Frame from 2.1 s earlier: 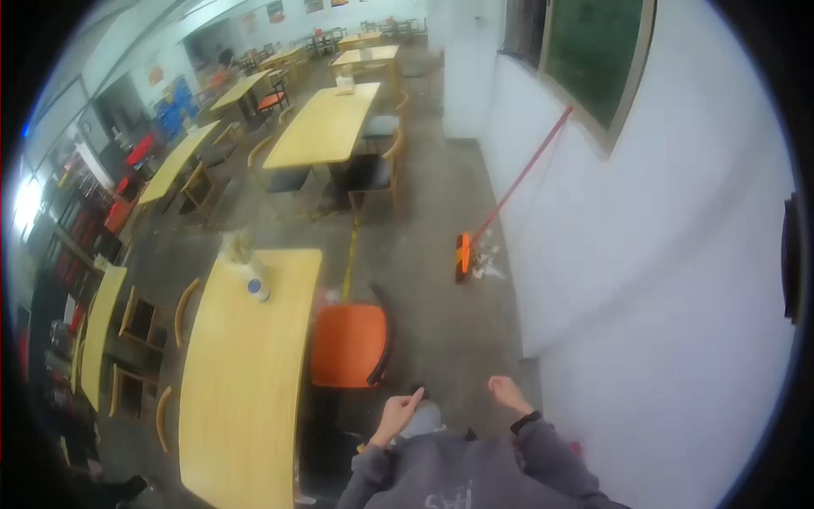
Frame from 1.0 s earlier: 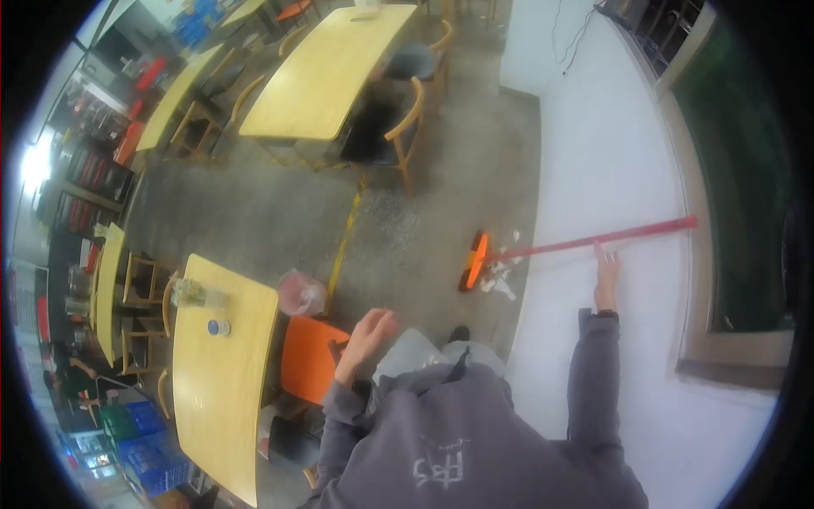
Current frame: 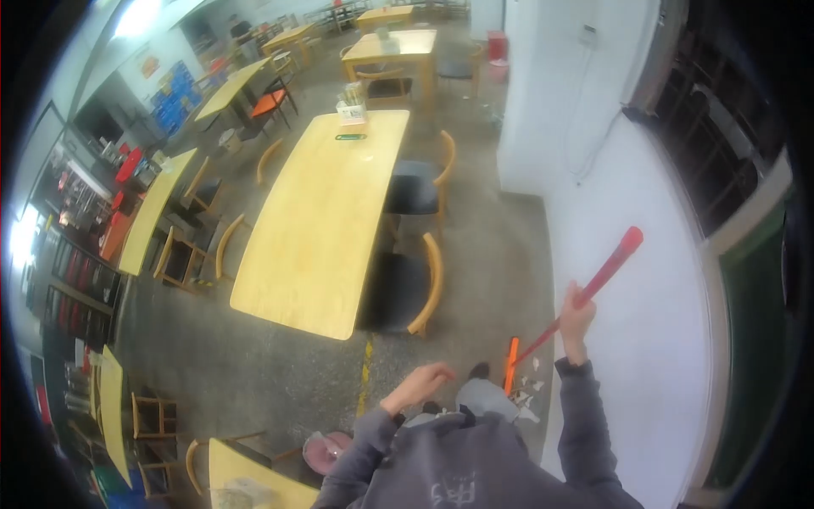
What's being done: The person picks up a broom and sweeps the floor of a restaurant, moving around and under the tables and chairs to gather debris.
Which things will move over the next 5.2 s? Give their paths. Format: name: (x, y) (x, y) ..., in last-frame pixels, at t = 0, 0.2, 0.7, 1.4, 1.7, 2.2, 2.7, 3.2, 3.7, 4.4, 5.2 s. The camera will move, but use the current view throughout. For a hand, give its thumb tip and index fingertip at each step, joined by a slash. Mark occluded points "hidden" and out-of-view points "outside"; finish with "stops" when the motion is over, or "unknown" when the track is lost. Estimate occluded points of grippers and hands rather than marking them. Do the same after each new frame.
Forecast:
broom with red handle and orange head: (549, 331) (544, 285) (522, 189) (488, 97) (460, 88) (419, 80) (401, 95) (394, 83) (373, 71) (339, 82) (326, 81)
left hand: (441, 376)/(448, 375) (428, 347)/(432, 354) (454, 238)/(460, 239) (451, 116)/(454, 118) (443, 104)/(445, 105) (443, 98)/(444, 97) (417, 73)/(418, 72) (390, 20)/(381, 23) (372, 20)/(373, 24) (341, 32)/(342, 34) (321, 29)/(321, 32)
right hand: (574, 283)/(572, 307) (552, 224)/(555, 245) (518, 128)/(527, 141) (482, 38)/(487, 48) (443, 37)/(450, 45) (401, 39)/(410, 45) (382, 61)/(388, 64) (388, 58)/(392, 59) (371, 43)/(373, 45) (337, 56)/(336, 57) (314, 61)/(316, 61)

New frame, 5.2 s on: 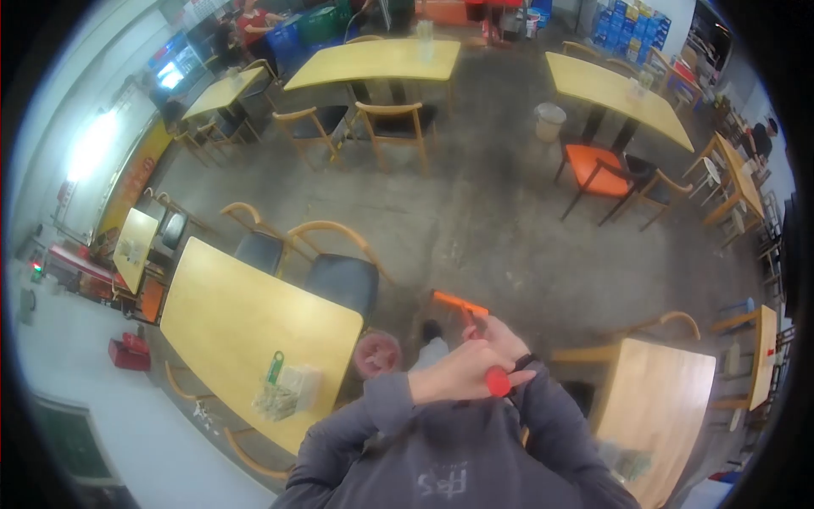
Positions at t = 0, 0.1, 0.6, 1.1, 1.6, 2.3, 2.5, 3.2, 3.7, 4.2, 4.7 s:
broom with red handle and orange head: (478, 331) (478, 307) (459, 173) (500, 146) (519, 135) (486, 94) (472, 92) (480, 146) (488, 99) (487, 98) (476, 141)
left hand: (524, 378)/(494, 378) (525, 350)/(493, 352) (468, 199)/(475, 184) (467, 184)/(463, 200) (524, 159)/(522, 163) (488, 115)/(488, 122) (472, 113)/(471, 117) (474, 188)/(473, 192) (487, 121)/(486, 123) (480, 120)/(476, 115) (465, 177)/(462, 178)
right hand: (481, 312)/(475, 323) (478, 291)/(476, 302) (469, 196)/(469, 201) (518, 160)/(521, 166) (535, 122)/(538, 128) (486, 77)/(487, 82) (475, 80)/(469, 82) (470, 137)/(468, 145) (477, 107)/(474, 113) (477, 97)/(470, 97) (445, 145)/(450, 153)

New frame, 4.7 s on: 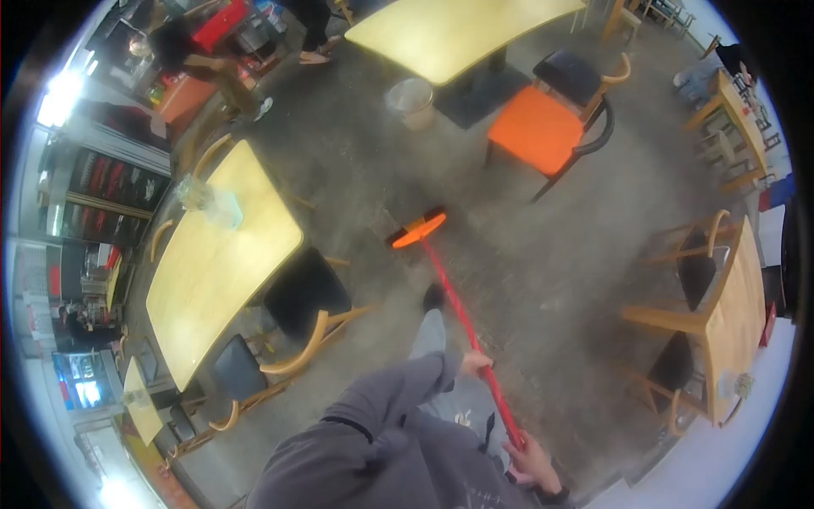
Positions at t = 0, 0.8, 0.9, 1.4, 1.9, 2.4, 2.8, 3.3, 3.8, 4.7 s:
broom with red handle and orange head: (463, 318) (366, 179) (362, 173) (413, 173) (387, 138) (298, 96) (310, 115) (398, 160) (371, 116) (354, 99)
left hand: (492, 363)/(489, 366) (396, 215)/(387, 219) (392, 204)/(382, 205) (437, 198)/(436, 213) (430, 188)/(431, 187) (324, 117)/(312, 126) (342, 132)/(343, 144) (441, 193)/(439, 203) (408, 159)/(400, 171) (385, 129)/(386, 130)
right hand: (505, 444)/(511, 433) (395, 259)/(401, 263) (389, 231)/(393, 236) (469, 229)/(480, 245) (459, 158)/(460, 169) (307, 99)/(313, 105) (336, 121)/(342, 128) (480, 195)/(488, 198) (425, 115)/(431, 117) (387, 128)/(391, 136)

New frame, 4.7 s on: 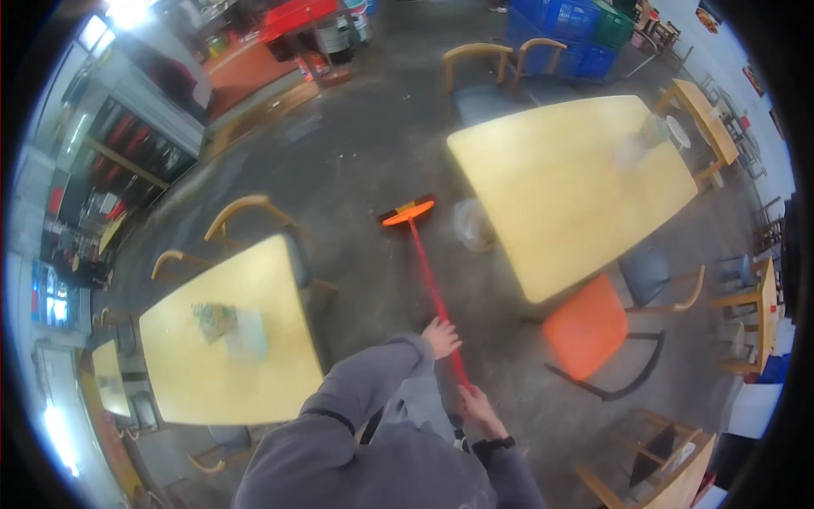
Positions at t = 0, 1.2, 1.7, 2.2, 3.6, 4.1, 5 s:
broom with red handle and orange head: (434, 290) (439, 317) (473, 403) (509, 500) (498, 495) (499, 508) (432, 457)
left hand: (454, 345)/(453, 339) (460, 365)/(457, 358) (497, 453)/(499, 439) outside outside outside (459, 474)/(462, 461)
right hand: (460, 387)/(459, 388) (459, 398)/(455, 403) (506, 482)/(499, 488) outside outside outside outside

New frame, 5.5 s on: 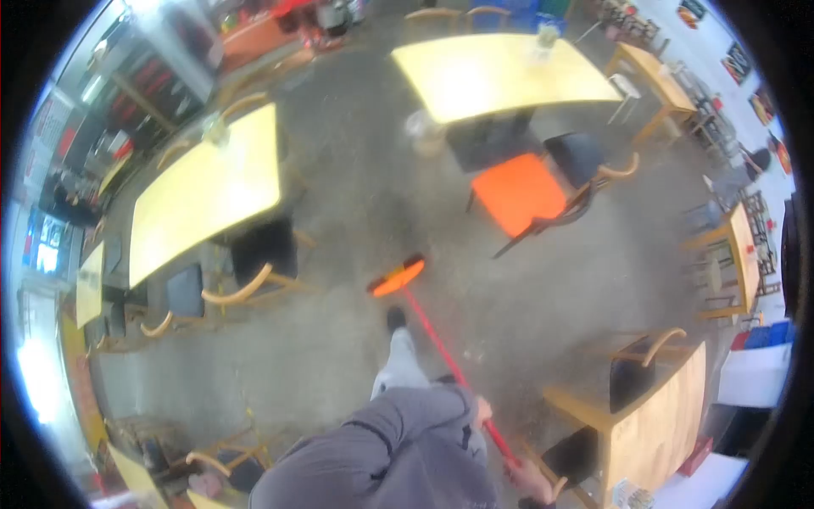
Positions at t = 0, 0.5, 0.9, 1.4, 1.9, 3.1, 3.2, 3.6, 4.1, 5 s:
broom with red handle and orange head: (444, 354) (434, 297) (415, 230) (440, 313) (457, 393) (426, 351) (434, 370) (452, 434) (434, 401) (385, 351)
left hand: (478, 427)/(478, 418) (460, 378)/(463, 366) (426, 287)/(432, 280) (455, 374)/(461, 362) (471, 485)/(476, 478) (444, 403)/(452, 393) (452, 425)/(460, 414) (466, 482)/(472, 474) (454, 450)/(457, 447) (411, 395)/(416, 373)
right hand: (507, 460)/(507, 471) (475, 412)/(481, 420) (424, 302)/(427, 309) (467, 393)/(467, 400) outside (453, 436)/(454, 445) (463, 456)/(464, 463) outside outside (427, 435)/(427, 441)

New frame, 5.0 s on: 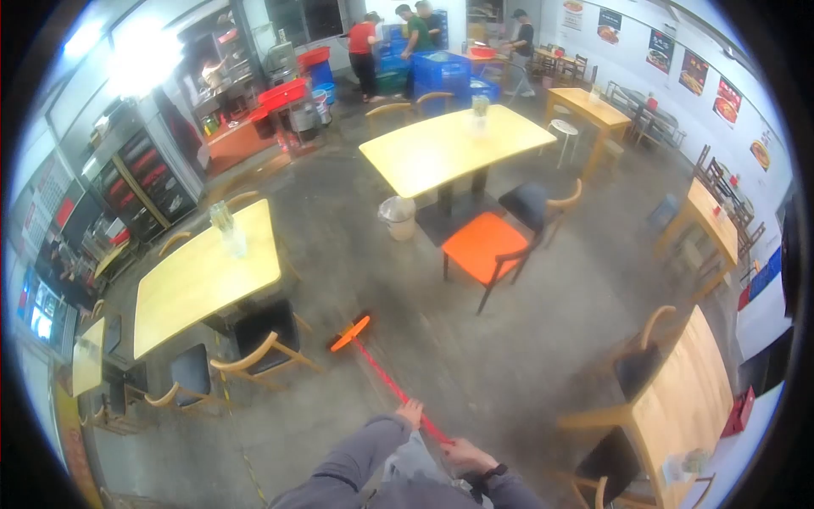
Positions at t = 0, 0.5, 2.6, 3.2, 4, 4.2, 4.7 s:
broom with red handle and orange head: (388, 380) (478, 467) (472, 460) (377, 412) outside (500, 508) (422, 423)
left hand: (420, 424)/(420, 404) outside/(515, 506) (515, 505)/(516, 499) (409, 435)/(411, 429) outside outside (464, 443)/(459, 435)
right hand: (440, 446)/(442, 454) outside outside (432, 461)/(431, 470) outside outside (493, 492)/(498, 491)

